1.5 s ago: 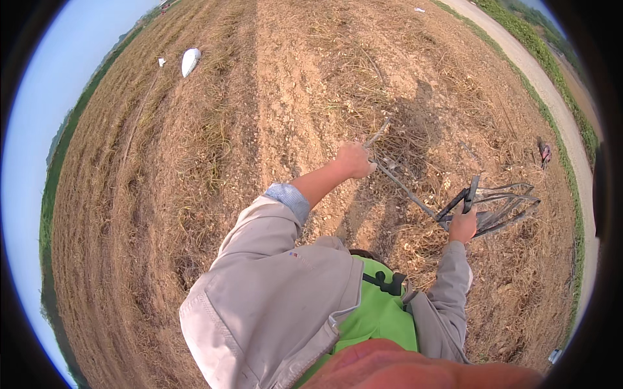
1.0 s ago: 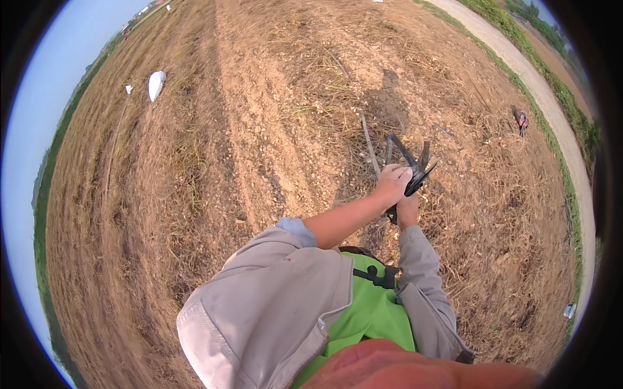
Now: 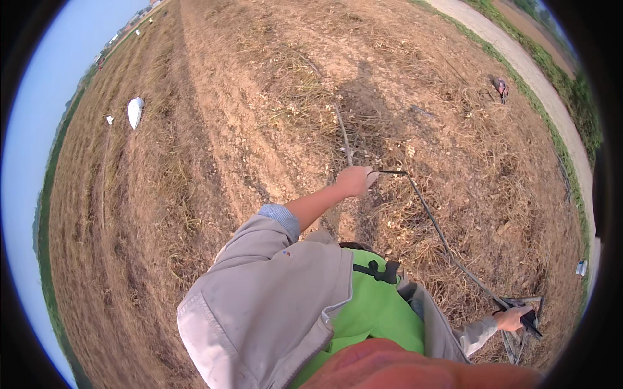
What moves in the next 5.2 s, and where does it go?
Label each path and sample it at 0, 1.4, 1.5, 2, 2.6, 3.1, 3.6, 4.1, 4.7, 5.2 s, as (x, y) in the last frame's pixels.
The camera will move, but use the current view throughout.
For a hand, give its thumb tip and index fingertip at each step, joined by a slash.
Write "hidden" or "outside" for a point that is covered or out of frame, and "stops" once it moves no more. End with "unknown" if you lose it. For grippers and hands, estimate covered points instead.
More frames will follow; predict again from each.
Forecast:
bundle of black drip irrigation tape: (521, 321) (365, 147) (359, 146) (322, 164) (301, 164) (318, 166) (329, 169) (344, 170) (339, 188) (330, 189)
left hand: (378, 178)/(369, 181) (349, 176)/(341, 162) (341, 162)/(337, 158) (306, 155)/(311, 155) (282, 150)/(287, 154) (302, 151)/(297, 149) (320, 163)/(320, 155) (349, 177)/(333, 140) (333, 179)/(339, 177) (332, 173)/(336, 171)
right hand: (531, 302)/(525, 306) (338, 182)/(344, 175) (332, 181)/(337, 175) (362, 155)/(374, 153) (330, 171)/(326, 157) (322, 188)/(322, 166) (313, 192)/(318, 181) (342, 187)/(346, 187) (349, 183)/(348, 173) (342, 192)/(338, 173)

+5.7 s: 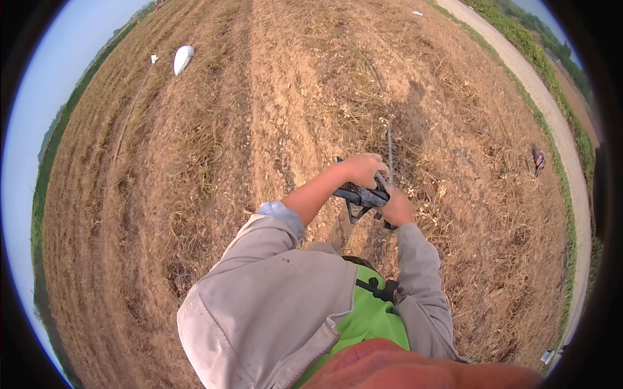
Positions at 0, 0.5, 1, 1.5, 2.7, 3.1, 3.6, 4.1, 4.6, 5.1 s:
bundle of black drip irrigation tape: (367, 196) (413, 165) (375, 159) (426, 158) (469, 207) (455, 190) (416, 200) (467, 180) (402, 206) (410, 214)
left hand: (372, 186)/(385, 177) (354, 162)/(344, 144) (389, 173)/(384, 169) (436, 176)/(428, 181) (408, 170)/(403, 160) (432, 173)/(430, 173) (419, 186)/(422, 176) (410, 189)/(411, 176) (420, 173)/(422, 167) (415, 190)/(418, 178)
right hand: (379, 206)/(382, 192) (407, 181)/(417, 177) (380, 187)/(393, 173) (411, 193)/(430, 177) (465, 233)/(477, 222) (461, 225)/(467, 206) (436, 210)/(436, 207) (466, 208)/(472, 197) (427, 223)/(429, 208) (433, 223)/(435, 215)

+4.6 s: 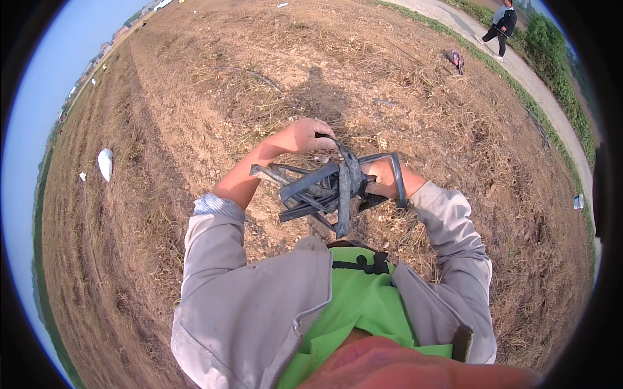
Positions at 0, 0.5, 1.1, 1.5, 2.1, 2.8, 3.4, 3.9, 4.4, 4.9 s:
bundle of black drip irrigation tape: (336, 185) (350, 185) (375, 159) (403, 102) (377, 123) (364, 129) (342, 174) (365, 173) (364, 108) (319, 172)
left hand: (333, 146)/(334, 140) (339, 164)/(336, 151) (345, 170)/(339, 157) (346, 149)/(341, 144) (344, 151)/(343, 142) (345, 150)/(345, 143) (347, 142)/(343, 140) (347, 173)/(343, 163) (331, 178)/(322, 173) (310, 166)/(312, 159)
right hand: (367, 185)/(359, 171) (377, 179)/(375, 172) (396, 161)/(397, 157) (403, 127)/(402, 116) (388, 145)/(385, 137) (383, 144)/(380, 134) (381, 177)/(380, 165) (383, 162)/(386, 160) (376, 129)/(379, 123) (338, 177)/(328, 168)

